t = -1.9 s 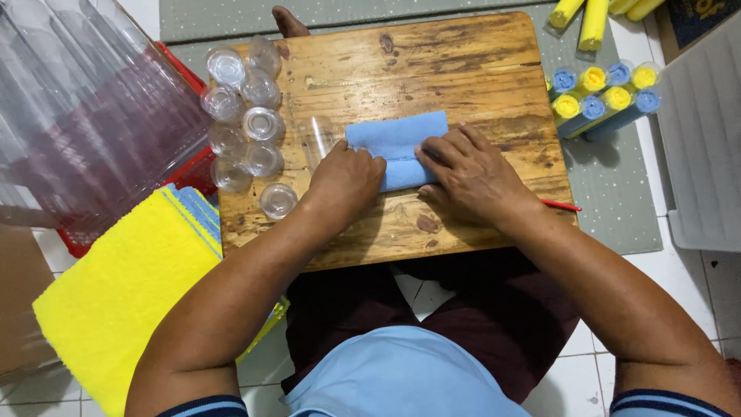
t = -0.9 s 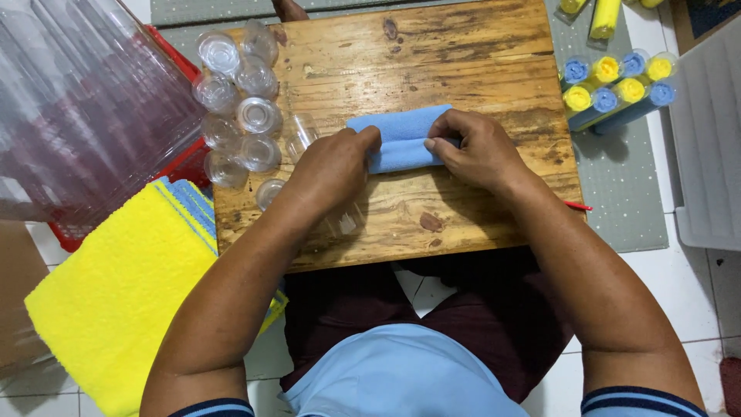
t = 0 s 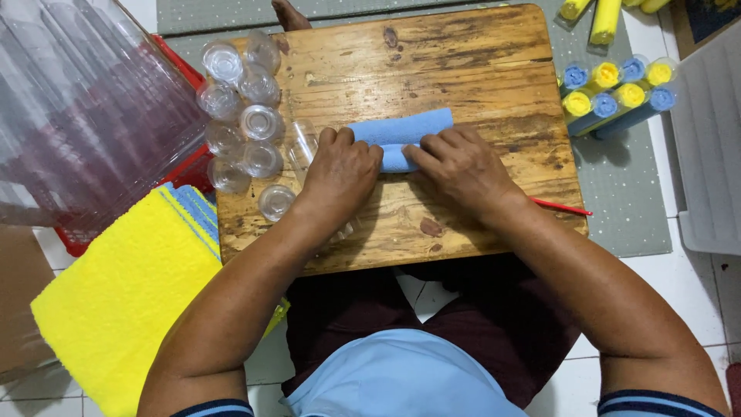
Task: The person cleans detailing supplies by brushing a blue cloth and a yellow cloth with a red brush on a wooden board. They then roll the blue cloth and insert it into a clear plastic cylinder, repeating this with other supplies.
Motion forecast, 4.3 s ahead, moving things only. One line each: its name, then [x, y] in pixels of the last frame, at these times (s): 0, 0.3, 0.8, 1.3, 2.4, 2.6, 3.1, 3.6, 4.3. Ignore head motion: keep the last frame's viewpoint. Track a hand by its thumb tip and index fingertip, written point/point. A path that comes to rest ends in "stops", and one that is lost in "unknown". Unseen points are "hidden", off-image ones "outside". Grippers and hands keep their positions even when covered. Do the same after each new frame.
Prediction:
blue cloth: [398, 141] [400, 138] [401, 137] [401, 134] [390, 128] [390, 128] [389, 140] [402, 182] [443, 215]
clear plastic cylinder: [322, 178] [322, 178] [322, 178] [322, 178] [322, 178] [322, 178] [322, 178] [322, 178] [348, 185]
left hand: [363, 163]/[365, 163] [370, 163]/[370, 157] [365, 153]/[373, 152] [368, 154]/[375, 145] [379, 136]/[370, 126] [378, 129]/[374, 120] [382, 150]/[376, 128] [390, 200]/[391, 175] [361, 222]/[331, 166]
right hand: [418, 167]/[412, 149] [415, 161]/[413, 145] [401, 169]/[402, 143] [410, 153]/[415, 140] [396, 129]/[405, 122] [399, 122]/[407, 120] [398, 144]/[403, 132] [407, 201]/[403, 163] [442, 203]/[429, 190]

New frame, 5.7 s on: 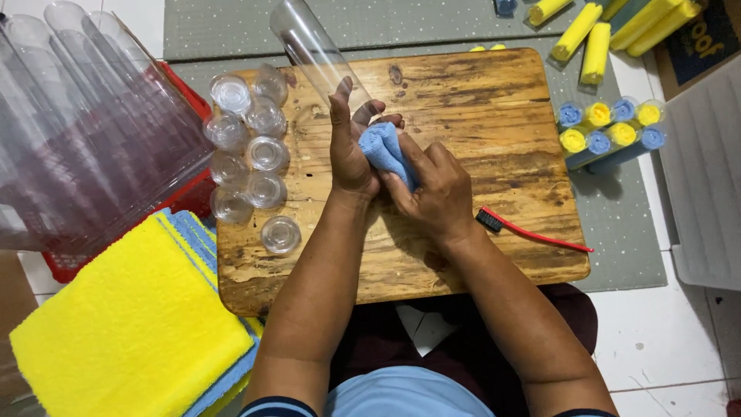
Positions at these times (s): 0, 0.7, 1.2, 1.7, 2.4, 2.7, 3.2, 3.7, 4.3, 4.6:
blue cloth: [391, 160] [402, 172] [410, 173] [395, 161] [396, 152] [388, 147] [385, 159] [384, 155] [374, 142] [377, 143]
clear plastic cylinder: [325, 67] [343, 64] [365, 60] [330, 57] [346, 58] [331, 59] [334, 80] [314, 77] [323, 83] [326, 81]
left hand: [332, 99]/[348, 78] [351, 111]/[359, 77] [407, 134]/[391, 85] [390, 117]/[366, 81] [399, 120]/[379, 86] [347, 99]/[361, 77] [352, 102]/[356, 83] [341, 106]/[347, 75] [335, 88]/[343, 84] [332, 92]/[348, 87]
right hand: [386, 173]/[395, 134] [399, 173]/[408, 139] [404, 174]/[420, 146] [394, 179]/[406, 150] [391, 177]/[409, 143] [396, 180]/[401, 139] [386, 183]/[394, 150] [392, 176]/[392, 150] [377, 188]/[394, 141] [388, 189]/[399, 143]

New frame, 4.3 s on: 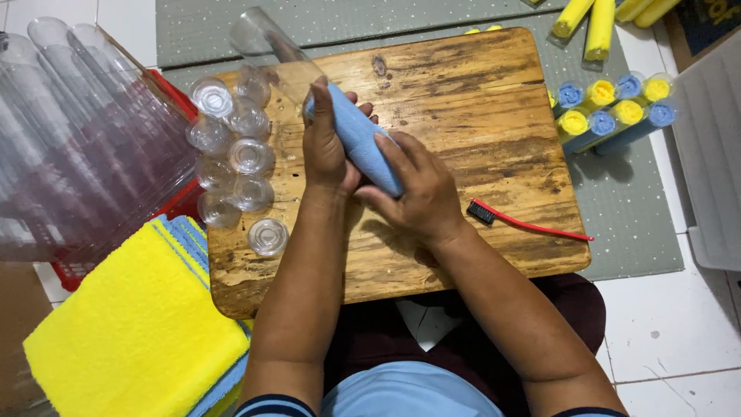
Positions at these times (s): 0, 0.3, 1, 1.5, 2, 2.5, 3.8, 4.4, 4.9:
blue cloth: [359, 138] [363, 138] [361, 134] [361, 137] [369, 129] [377, 124] [387, 111] [386, 115] [370, 129]
clear plastic cylinder: [306, 81] [307, 78] [315, 87] [317, 90] [325, 95] [331, 84] [342, 75] [346, 79] [332, 94]
left hand: [315, 86]/[326, 80] [312, 90]/[330, 84] [308, 85]/[330, 84] [306, 89]/[333, 81] [338, 96]/[345, 92] [349, 91]/[345, 94] [412, 148]/[393, 111] [404, 140]/[398, 118] [348, 95]/[364, 90]
right hand: [365, 184]/[379, 136] [378, 185]/[385, 137] [373, 179]/[382, 138] [378, 172]/[380, 147] [383, 167]/[405, 123] [398, 153]/[403, 129] [419, 142]/[429, 116] [402, 157]/[413, 132] [391, 164]/[394, 149]

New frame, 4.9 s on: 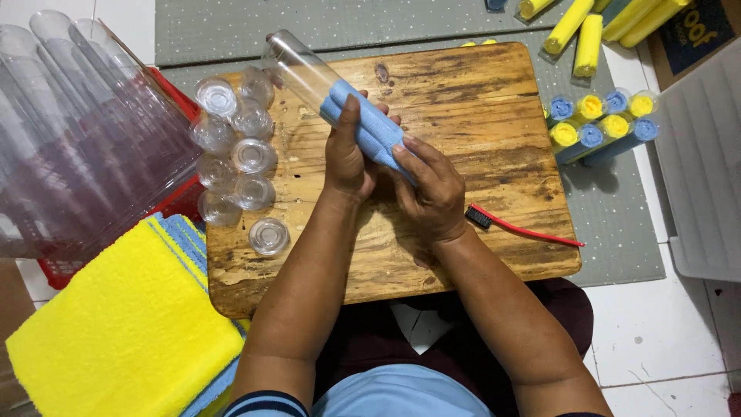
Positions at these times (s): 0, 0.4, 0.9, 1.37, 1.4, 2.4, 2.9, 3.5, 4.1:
blue cloth: [370, 131] [368, 127] [358, 128] [358, 128] [357, 127] [352, 121] [355, 114] [360, 118] [347, 120]
left hand: [350, 97]/[364, 93] [335, 100]/[357, 107] [316, 96]/[343, 91] [328, 102]/[346, 89] [328, 101]/[345, 88] [334, 98]/[357, 91] [324, 96]/[367, 87] [339, 101]/[361, 96] [321, 94]/[349, 98]
right hand: [391, 166]/[394, 151] [387, 163]/[399, 141] [388, 165]/[403, 146] [401, 149]/[404, 133] [400, 150]/[402, 134] [389, 162]/[396, 138] [386, 169]/[400, 147] [387, 163]/[405, 141] [389, 175]/[387, 161]

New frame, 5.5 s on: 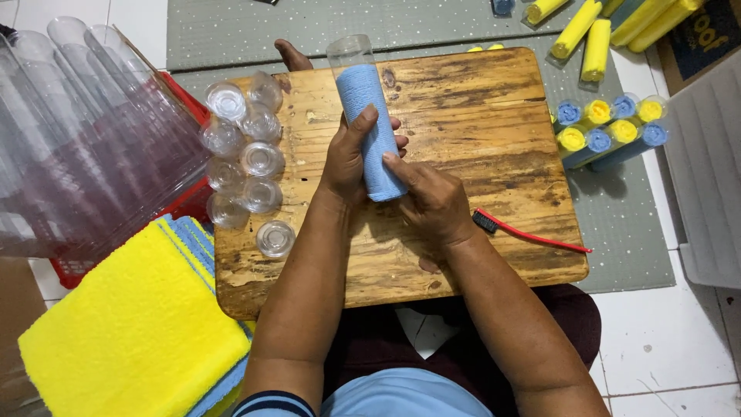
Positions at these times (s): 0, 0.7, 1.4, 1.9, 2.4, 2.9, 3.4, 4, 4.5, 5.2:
blue cloth: [373, 132] [388, 117] [375, 115] [415, 144] [388, 147] [368, 154] stops
clear plastic cylinder: [368, 118] [388, 118] [375, 115] [415, 144] [388, 147] [368, 154] stops
left hand: [369, 108]/[369, 107] [399, 119]/[391, 116] [361, 102]/[383, 113] [389, 161]/[390, 104] [402, 180]/[362, 128] [284, 249]/[238, 225] [273, 253]/[233, 215] [276, 250]/[246, 219] [275, 250]/[247, 221] [271, 253]/[228, 223]
right hand: [399, 185]/[386, 158] [409, 172]/[408, 147] [395, 170]/[397, 139] [437, 129]/[418, 117] [382, 123]/[383, 117] [301, 212]/[301, 219] [273, 240]/[271, 237] [278, 242]/[277, 237] [276, 238]/[282, 236] [274, 223]/[270, 228]

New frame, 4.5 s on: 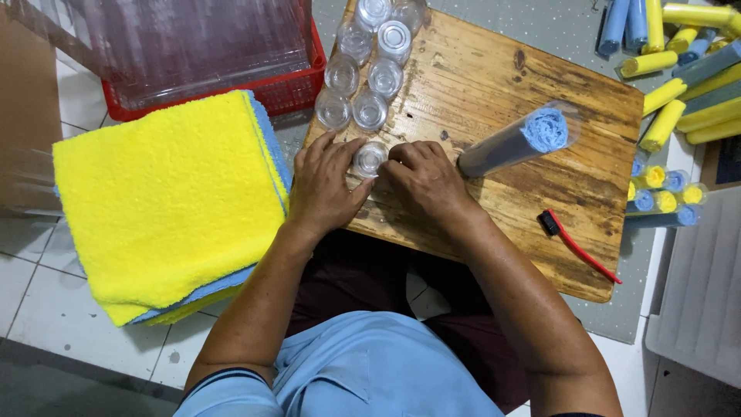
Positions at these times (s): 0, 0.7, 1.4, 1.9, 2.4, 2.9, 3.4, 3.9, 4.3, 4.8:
blue cloth: [515, 141] [515, 141] [513, 152] [506, 146] [506, 143] [503, 148] [492, 148] [491, 156] [568, 182] [683, 239]
clear plastic cylinder: [515, 141] [515, 141] [513, 152] [506, 146] [504, 147] [499, 153] [490, 153] [489, 158] [566, 184] [683, 239]
left hand: [370, 182]/[363, 141] [386, 183]/[366, 134] [508, 206]/[509, 164] [522, 136]/[538, 103] [528, 145]/[543, 118] [532, 136]/[550, 123] [524, 135]/[543, 118] [548, 153]/[554, 126] [648, 222]/[650, 187] outside
right hand: [384, 171]/[393, 173] [425, 158]/[414, 160] [513, 220]/[543, 194] [582, 159]/[611, 120] [543, 161]/[576, 123] [543, 165]/[569, 128] [541, 163]/[565, 130] [526, 186]/[572, 150] [629, 234]/[704, 212] outside

